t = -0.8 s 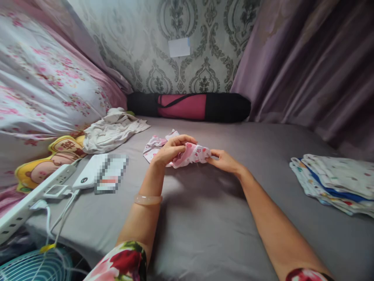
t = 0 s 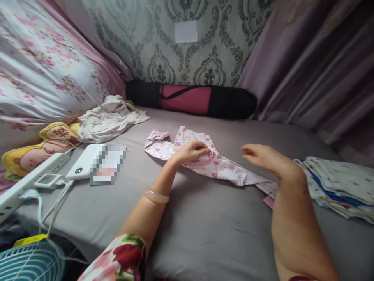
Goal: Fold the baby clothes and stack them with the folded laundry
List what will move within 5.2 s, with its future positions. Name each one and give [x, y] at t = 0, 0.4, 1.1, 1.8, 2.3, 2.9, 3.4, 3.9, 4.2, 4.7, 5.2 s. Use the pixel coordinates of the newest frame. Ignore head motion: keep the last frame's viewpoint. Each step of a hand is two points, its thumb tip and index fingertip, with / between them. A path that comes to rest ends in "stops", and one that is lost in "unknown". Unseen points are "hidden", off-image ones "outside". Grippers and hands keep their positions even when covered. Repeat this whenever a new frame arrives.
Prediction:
pink patterned long-sleeve baby shirt: [205, 162] [203, 158] [206, 158] [216, 151] [242, 191] hidden [234, 145] [248, 149] [224, 157] [258, 124] hidden
left hand: [211, 151]/[207, 155] [205, 146]/[201, 154] [190, 157]/[190, 154] [189, 121]/[187, 124] [180, 47]/[176, 60] [183, 41]/[180, 49] unknown
right hand: [242, 157]/[237, 154] [214, 160]/[210, 157] [220, 153]/[221, 157] [238, 140]/[237, 144] [338, 75]/[295, 85] [333, 44]/[312, 60] [302, 48]/[286, 64] unknown

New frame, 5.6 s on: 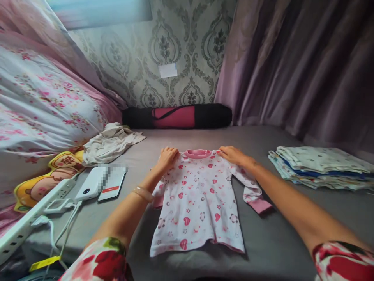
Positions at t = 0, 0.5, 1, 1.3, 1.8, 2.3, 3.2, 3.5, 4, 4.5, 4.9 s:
pink patterned long-sleeve baby shirt: [198, 197] [196, 190] [194, 176] [193, 176] [195, 174] [195, 174] [193, 169] [194, 168] [197, 167] [194, 168] [193, 169]
left hand: [179, 154]/[178, 157] [179, 150]/[179, 152] [180, 143]/[180, 144] [185, 143]/[183, 143] [184, 142]/[181, 143] [203, 146]/[206, 144] [216, 150]/[217, 147] [219, 150]/[217, 146] [223, 153]/[220, 146] [224, 154]/[219, 146] [220, 153]/[219, 145]
right hand: [218, 153]/[220, 156] [214, 150]/[216, 153] [212, 143]/[213, 143] [199, 149]/[200, 144] [195, 150]/[198, 144] [232, 155]/[238, 160] [247, 158]/[255, 162] [256, 153]/[257, 151] [270, 144]/[267, 139] [263, 152]/[259, 147] [223, 149]/[221, 145]

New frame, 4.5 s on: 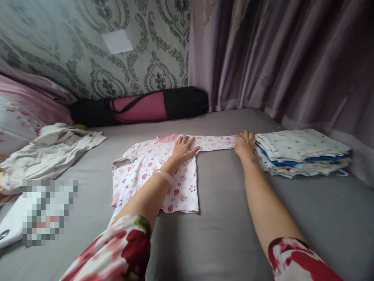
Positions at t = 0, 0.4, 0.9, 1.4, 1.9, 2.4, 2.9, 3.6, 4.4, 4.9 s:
pink patterned long-sleeve baby shirt: [164, 172] [162, 172] [162, 172] [162, 172] [162, 172] [162, 172] [162, 172] [162, 172] [158, 177] [159, 174]
left hand: [199, 148]/[195, 138] [196, 147]/[194, 138] [198, 148]/[194, 137] [198, 148]/[194, 137] [197, 148]/[194, 138] [198, 148]/[196, 140] [195, 152]/[194, 142] [121, 157]/[122, 152] [121, 165]/[119, 166] [127, 166]/[120, 170]
right hand: [240, 141]/[237, 135] [197, 143]/[197, 137] [206, 143]/[210, 138] [225, 142]/[235, 138] [199, 148]/[197, 142] [218, 140]/[219, 136] [222, 139]/[223, 137] [212, 139]/[215, 132] [161, 146]/[166, 137] [146, 147]/[153, 140]

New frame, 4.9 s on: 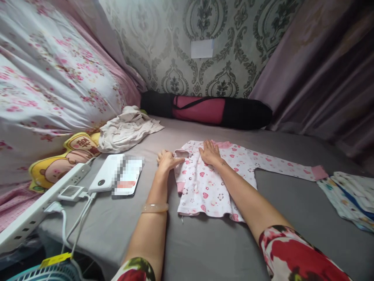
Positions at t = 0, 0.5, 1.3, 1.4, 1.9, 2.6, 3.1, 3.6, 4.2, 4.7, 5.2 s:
pink patterned long-sleeve baby shirt: [215, 178] [221, 177] [222, 177] [221, 177] [222, 177] [222, 177] [222, 177] [222, 177] [222, 177] [219, 178] [223, 180]
left hand: [184, 160]/[175, 161] [174, 160]/[174, 159] [161, 154]/[161, 148] [161, 153]/[158, 146] [160, 146]/[157, 146] [170, 140]/[170, 140] [185, 148]/[183, 144] [165, 142]/[160, 140] [183, 167]/[178, 166] [187, 182]/[181, 185] [192, 190]/[182, 192]
right hand: [200, 148]/[205, 142] [195, 148]/[193, 145] [190, 151]/[193, 144] [190, 151]/[193, 144] [190, 150]/[193, 144] [189, 151]/[188, 145] [189, 151]/[189, 145] [189, 151]/[189, 145] [192, 154]/[190, 150] [211, 193]/[204, 179] [262, 206]/[260, 208]

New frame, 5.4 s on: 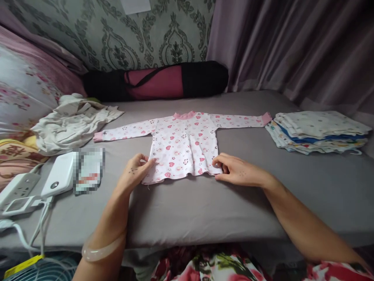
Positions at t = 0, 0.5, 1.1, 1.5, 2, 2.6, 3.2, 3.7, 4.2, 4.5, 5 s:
left hand: [158, 159]/[150, 162] [157, 168]/[159, 163] [152, 170]/[152, 171] [152, 166]/[150, 171] [164, 165]/[167, 158] [163, 165]/[165, 154] [170, 145]/[173, 142] [171, 134]/[168, 129] [174, 142]/[173, 137] [177, 165]/[176, 153] [160, 167]/[162, 159]
right hand: [218, 174]/[215, 168] [225, 167]/[216, 163] [232, 168]/[220, 165] [230, 167]/[228, 171] [214, 131]/[217, 133] [215, 131]/[216, 134] [188, 138]/[189, 130] [199, 129]/[202, 122] [203, 151]/[199, 138] [212, 169]/[201, 158] [213, 168]/[209, 170]

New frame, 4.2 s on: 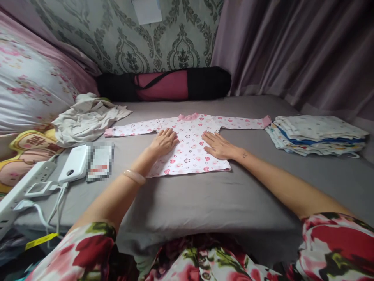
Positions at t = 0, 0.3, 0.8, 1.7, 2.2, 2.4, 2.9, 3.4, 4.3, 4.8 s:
left hand: [178, 140]/[177, 136] [180, 161]/[180, 150] [165, 162]/[166, 155] [185, 145]/[185, 140] [185, 125]/[183, 119] [186, 122]/[183, 117] [183, 119]/[180, 116] [178, 124]/[178, 124] [177, 124]/[176, 119] [177, 125]/[175, 120]
right hand: [205, 149]/[202, 137] [213, 165]/[203, 156] [214, 164]/[210, 166] [195, 144]/[196, 134] [191, 126]/[192, 120] [190, 123]/[192, 117] [191, 120]/[192, 114] [195, 123]/[197, 117] [197, 120]/[200, 115] [210, 119]/[212, 118]

